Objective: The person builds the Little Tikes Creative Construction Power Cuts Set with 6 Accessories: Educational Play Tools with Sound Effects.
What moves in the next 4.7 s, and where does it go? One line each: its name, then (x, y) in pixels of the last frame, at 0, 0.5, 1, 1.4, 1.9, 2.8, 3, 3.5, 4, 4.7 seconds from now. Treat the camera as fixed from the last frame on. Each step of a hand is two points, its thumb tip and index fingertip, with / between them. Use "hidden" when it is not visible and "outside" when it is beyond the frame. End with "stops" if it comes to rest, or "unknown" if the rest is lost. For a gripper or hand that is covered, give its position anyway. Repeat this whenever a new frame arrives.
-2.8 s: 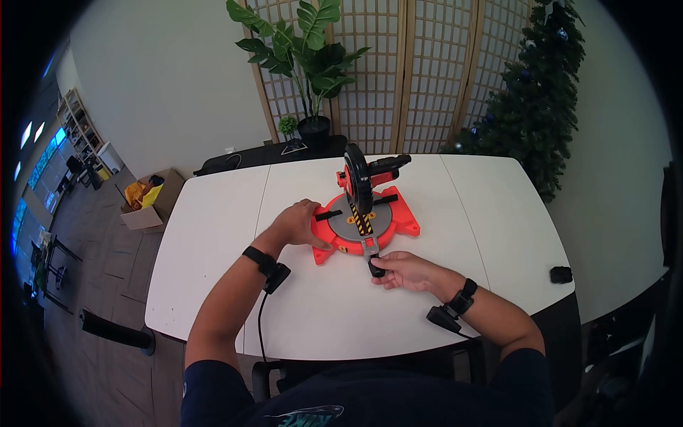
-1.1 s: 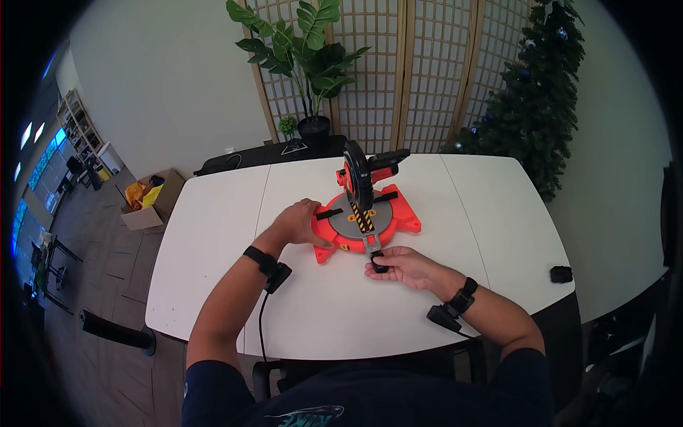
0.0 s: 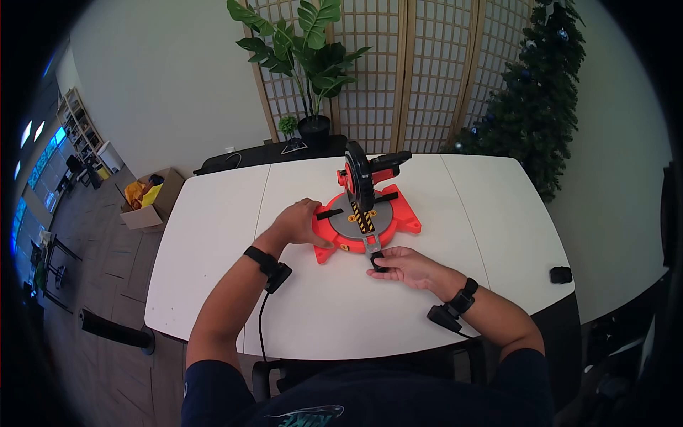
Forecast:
right hand: (378, 254)/(373, 257) (377, 258)/(374, 261) (378, 255)/(375, 257) (378, 256)/(375, 258) (376, 258)/(373, 259) (377, 257)/(372, 259) (376, 258)/(372, 260) (378, 255)/(373, 260) (373, 268)/(389, 270) (375, 264)/(383, 271)

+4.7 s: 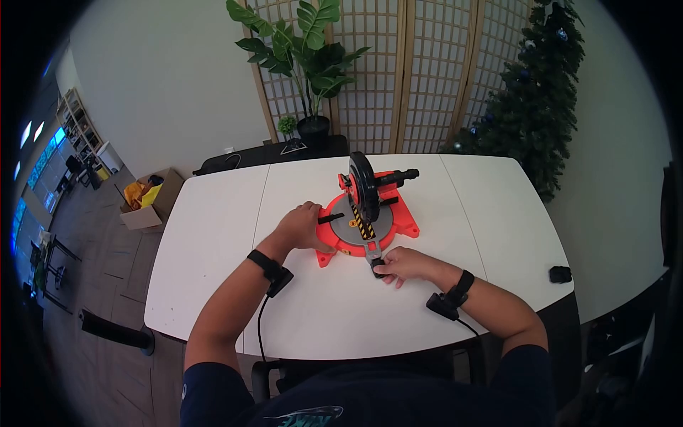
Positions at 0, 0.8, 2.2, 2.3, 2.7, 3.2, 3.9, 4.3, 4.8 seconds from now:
right hand: (373, 265)/(382, 272) (371, 266)/(382, 272) (377, 256)/(377, 265) (376, 257)/(377, 266) (377, 258)/(378, 266) (376, 257)/(376, 266) (405, 230)/(400, 191) (411, 230)/(391, 189) (410, 235)/(385, 196)

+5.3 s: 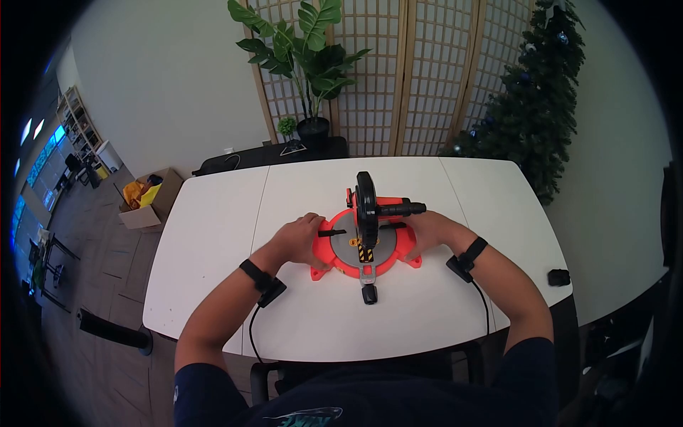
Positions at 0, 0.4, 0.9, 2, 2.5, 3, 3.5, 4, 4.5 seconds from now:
black toy battery pack: (558, 278) (558, 278) (558, 278) (558, 278) (558, 278) (556, 281) (556, 278) (552, 244) (524, 211)
left hand: (326, 264)/(320, 218) (325, 275)/(322, 225) (326, 278)/(322, 228) (261, 256)/(254, 237) (200, 275)/(192, 261) (189, 293)/(181, 281) (185, 299)/(177, 287) (179, 285)/(172, 274) (178, 252)/(174, 234)
right hand: (411, 256)/(389, 220) (412, 269)/(391, 228) (411, 272)/(391, 232) (471, 232)/(471, 210) (544, 243)/(545, 236) (555, 292)/(559, 260) (557, 292)/(564, 268) (551, 257)/(558, 236) (526, 224)/(531, 184)

